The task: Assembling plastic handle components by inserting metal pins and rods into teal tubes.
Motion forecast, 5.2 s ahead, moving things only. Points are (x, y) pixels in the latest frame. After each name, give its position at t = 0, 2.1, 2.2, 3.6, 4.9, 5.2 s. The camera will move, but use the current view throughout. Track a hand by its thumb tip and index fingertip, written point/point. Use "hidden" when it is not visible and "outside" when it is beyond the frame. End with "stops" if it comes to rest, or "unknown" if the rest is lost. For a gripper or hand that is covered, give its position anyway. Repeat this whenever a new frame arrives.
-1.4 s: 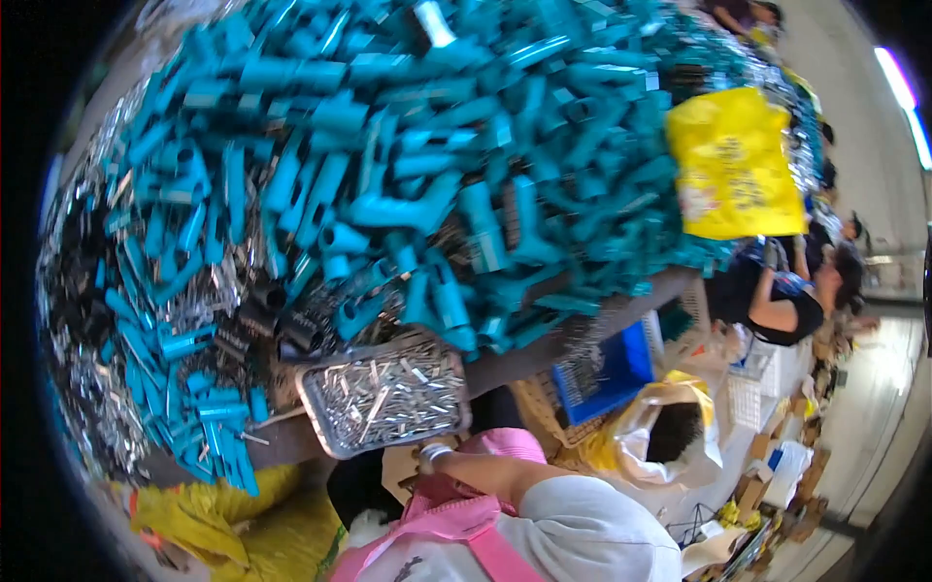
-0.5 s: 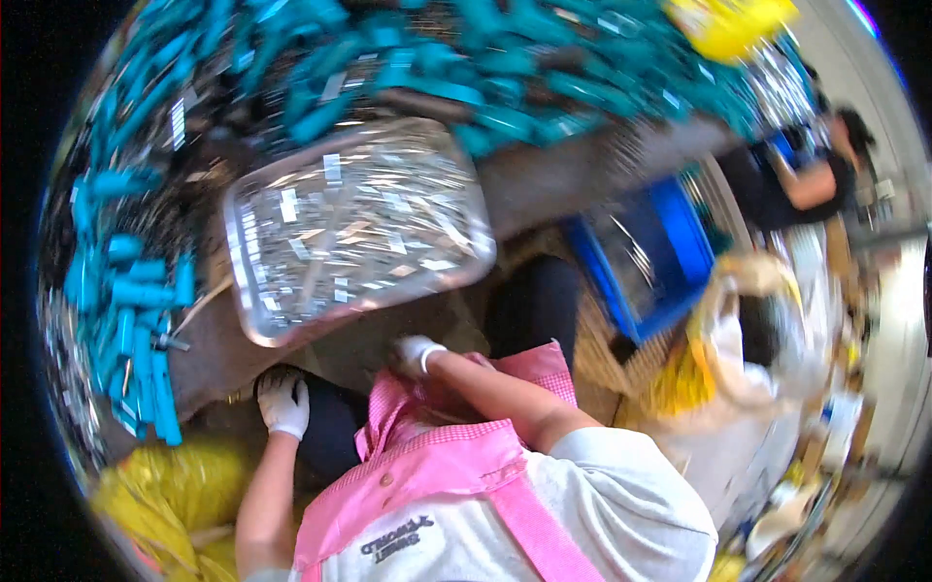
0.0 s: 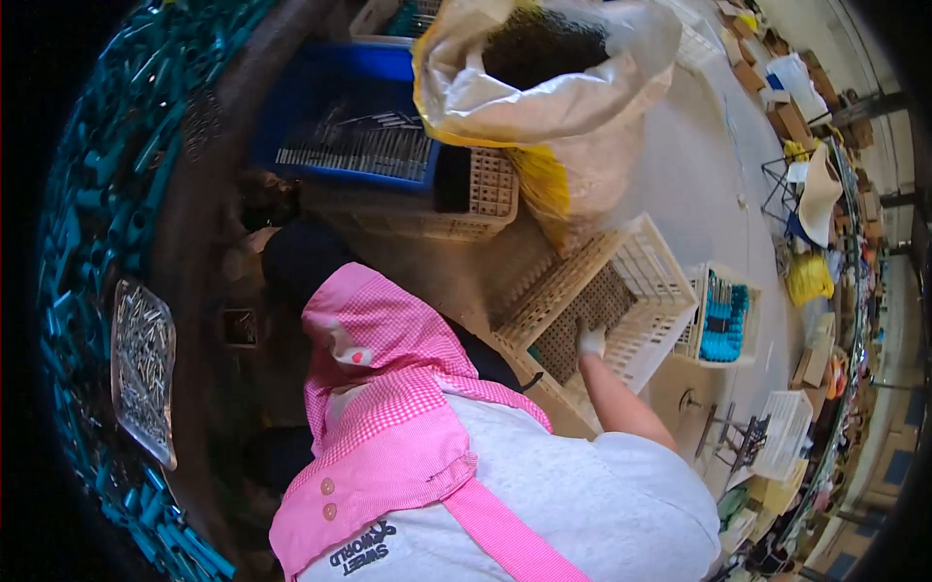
slotted metal tube: hidden hidden hidden hidden (151, 482) (103, 404)
left hand: (267, 356)/(251, 361) (206, 419)/(194, 415) (205, 423)/(193, 420) (197, 457)/(183, 433) (186, 511)/(167, 523) (169, 488)/(154, 497)
right hand: (575, 310)/(589, 307) (522, 368)/(521, 365) (521, 357)/(524, 357) (591, 234)/(598, 225) (141, 459)/(139, 455) (112, 382)/(113, 384)

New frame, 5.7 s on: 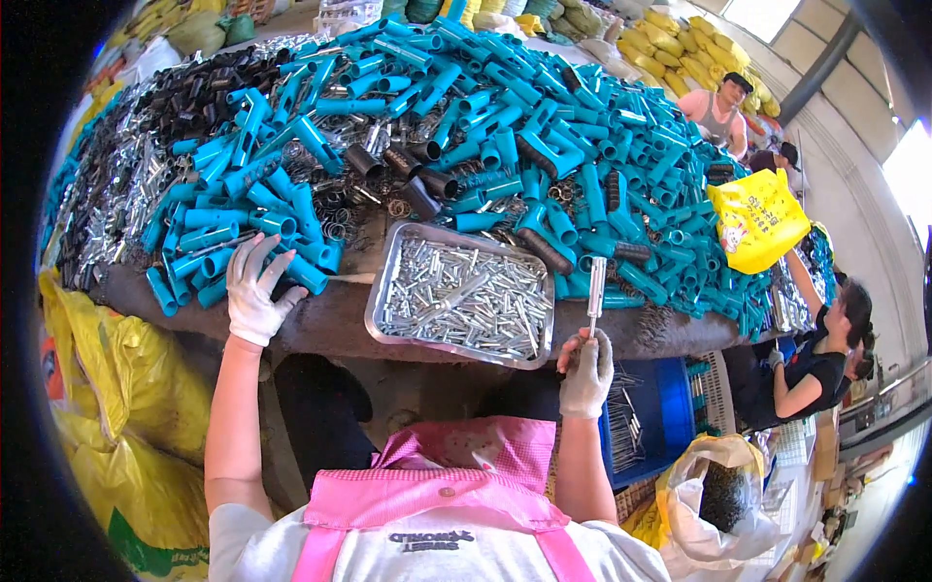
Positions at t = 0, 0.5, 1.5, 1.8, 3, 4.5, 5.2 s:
slotted metal tube: (596, 291) (615, 269) (605, 273) (606, 274) (406, 374) (479, 417) (466, 420)
short metal cylinder: hidden hidden hidden (442, 194) (386, 348) hidden hidden
left hand: (298, 285)/(289, 250) (531, 200)/(538, 197) (555, 181)/(562, 163) (409, 165)/(440, 174) (374, 346)/(396, 334) (472, 412)/(483, 405) (459, 412)/(467, 408)
right hand: (592, 338)/(582, 332) (614, 308)/(609, 300) (610, 314)/(605, 304) (609, 319)/(608, 306) (447, 414)/(435, 436) (617, 428)/(620, 429) (594, 374)/(596, 377)

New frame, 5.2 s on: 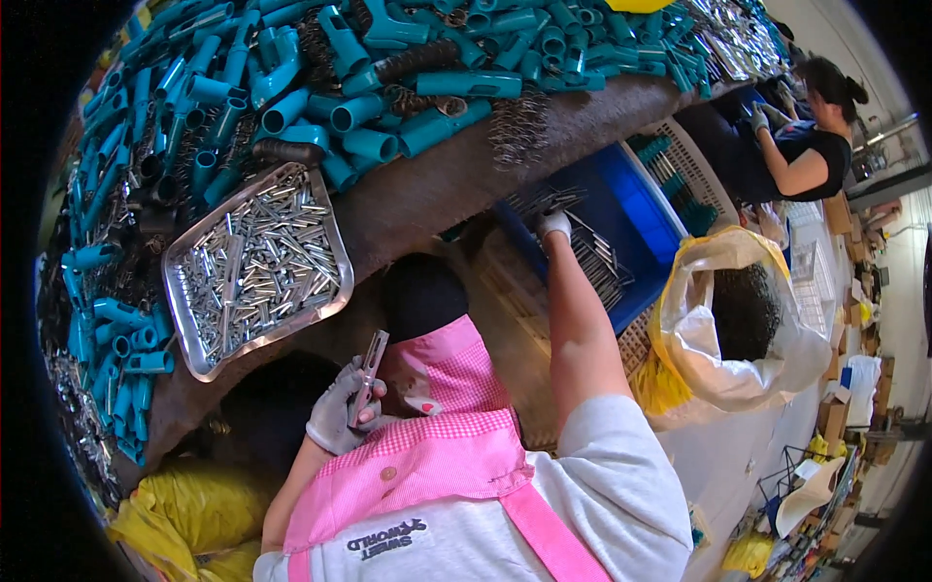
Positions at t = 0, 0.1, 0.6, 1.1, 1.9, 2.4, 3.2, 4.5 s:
slotted metal tube: (368, 374) (365, 369) (376, 358) (363, 377) (336, 406) (348, 408) (352, 395) (246, 414)
thin metal rod: hidden hidden hidden (442, 289) (370, 373) (375, 385) hidden hidden
left hand: (354, 373)/(364, 360) (354, 366)/(363, 354) (364, 359)/(372, 349) (347, 380)/(365, 358) (322, 414)/(345, 390) (331, 420)/(354, 393) (339, 420)/(359, 382) (240, 428)/(243, 395)
right hand: (535, 208)/(541, 209) (543, 208)/(547, 207) (550, 206)/(555, 204) (478, 305)/(475, 284) (388, 365)/(377, 356) (388, 380)/(378, 371) (379, 362)/(365, 354) (224, 92)/(224, 74)

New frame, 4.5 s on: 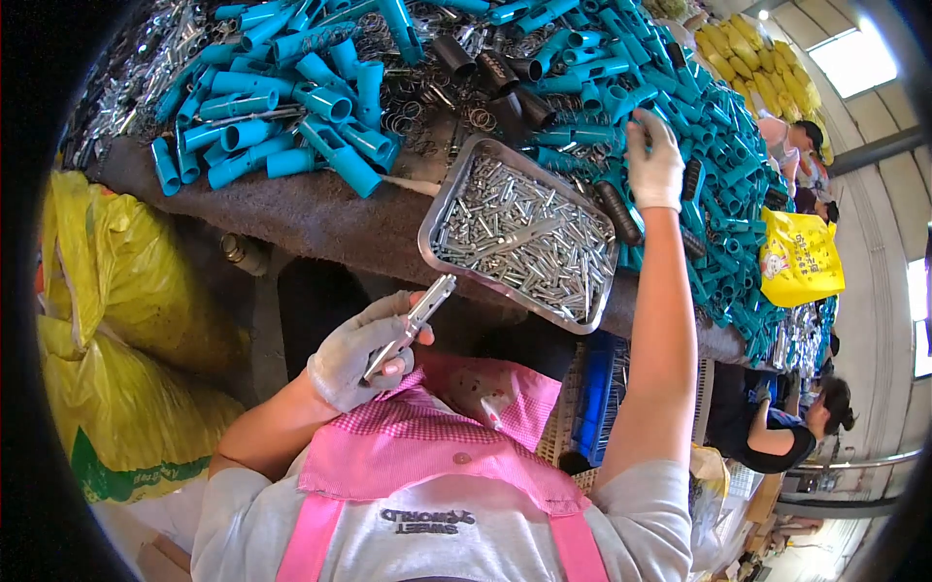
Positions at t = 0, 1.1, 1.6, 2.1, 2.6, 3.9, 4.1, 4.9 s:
slotted metal tube: (418, 317) (442, 332) (344, 289) (408, 329) (412, 363) (463, 381) (457, 374) hidden
small coil spring: hidden (446, 302) (363, 255) (436, 305) hidden hidden hidden hidden
teal plastic tube: (342, 157) (342, 157) (330, 141) (504, 292) (477, 356) (439, 386) (434, 379) (419, 301)
left hand: (405, 323)/(424, 300) (421, 331)/(438, 324) (328, 306)/(336, 295) (386, 331)/(411, 320) (409, 366)/(432, 353) (443, 362)/(446, 373) (436, 362)/(450, 365) (399, 300)/(426, 302)
right hand: (628, 128)/(633, 115) (484, 308)/(470, 295) (346, 168)/(368, 138) (509, 301)/(501, 270) (535, 344)/(504, 303) (474, 331)/(459, 353) (467, 323)/(453, 344) (473, 307)/(455, 289)

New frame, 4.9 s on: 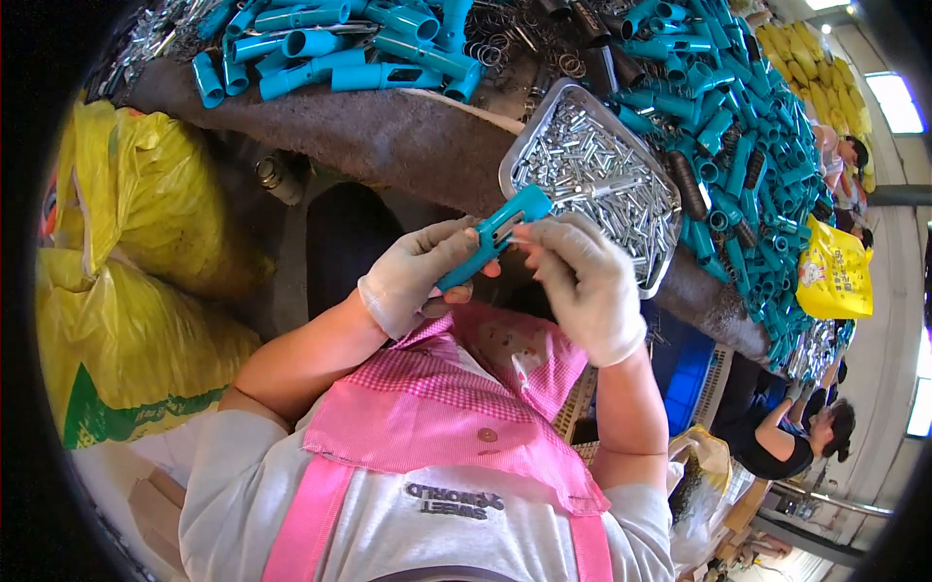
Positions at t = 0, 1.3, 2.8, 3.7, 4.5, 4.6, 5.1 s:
slotted metal tube: hidden hidden (436, 325) (442, 332) (424, 315) (422, 315) (433, 347)
teal plastic tube: (494, 237) (509, 253) (470, 226) (499, 252) (449, 222) (453, 219) (503, 250)
small metal pin: hidden hidden (535, 161) (508, 259) hidden hidden hidden
small metal pin: hidden hidden hidden hidden (546, 166) (540, 167) (524, 257)
left hand: (469, 234)/(493, 240) (467, 309)/(466, 244) (450, 216)/(476, 229) (482, 240)/(502, 238) (439, 213)/(461, 217) (437, 208)/(472, 211) (488, 234)/(528, 264)
right hand: (548, 252)/(534, 230) (497, 267)/(503, 247) (546, 166)/(543, 158) (511, 270)/(524, 257) (536, 166)/(542, 161) (541, 181)/(546, 173) (518, 268)/(528, 256)

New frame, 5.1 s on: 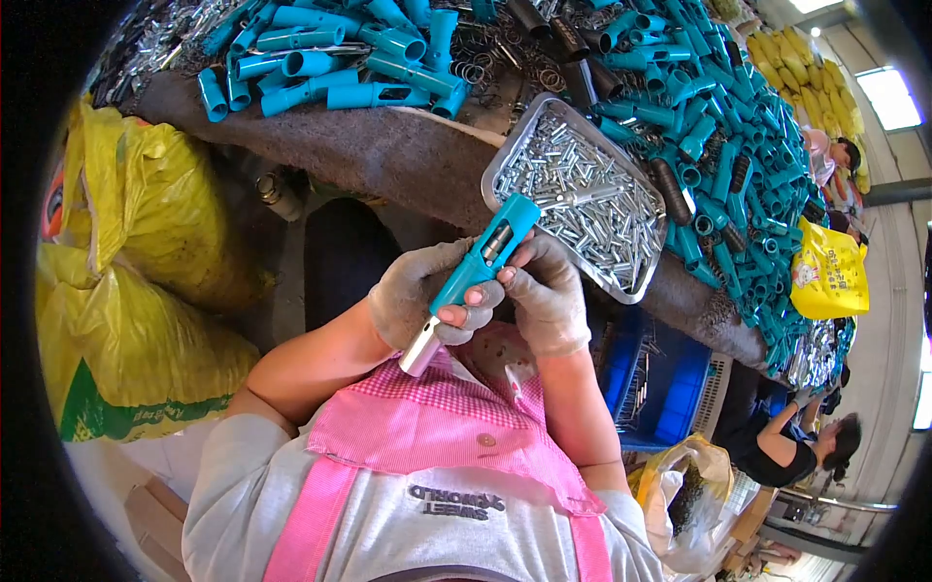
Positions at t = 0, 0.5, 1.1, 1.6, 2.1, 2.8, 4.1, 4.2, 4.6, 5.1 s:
slotted metal tube: (421, 349) (417, 342) (388, 308) hidden hidden hidden hidden hidden hidden hidden
teal plastic tube: (485, 255) (474, 252) (399, 198) (501, 251) (491, 280) (472, 227) (423, 195) (434, 186) (463, 185) (441, 176)
black grip sleeve: (580, 83) (580, 83) (584, 156) (585, 237) (559, 281) (457, 242) (414, 211) (425, 204) (450, 203) (429, 194)
dark coil spring: hidden hidden hidden hidden hidden hidden (592, 45) (608, 47) (620, 52) (603, 32)
left hand: (472, 240)/(511, 268) (454, 228)/(493, 260) (376, 189)/(417, 193) (485, 279)/(482, 244) (491, 301)/(493, 263) (470, 278)/(460, 236) (431, 248)/(422, 220) (443, 240)/(433, 212) (468, 239)/(448, 203) (453, 230)/(438, 208)
right hand: (503, 274)/(512, 263) (492, 281)/(463, 255) (554, 88)/(572, 59) (598, 262)/(606, 206) (568, 309)/(580, 260) (596, 148)/(594, 139) (598, 29)/(598, 26) (626, 49)/(620, 44) (637, 37)/(635, 29) (622, 30)/(621, 24)

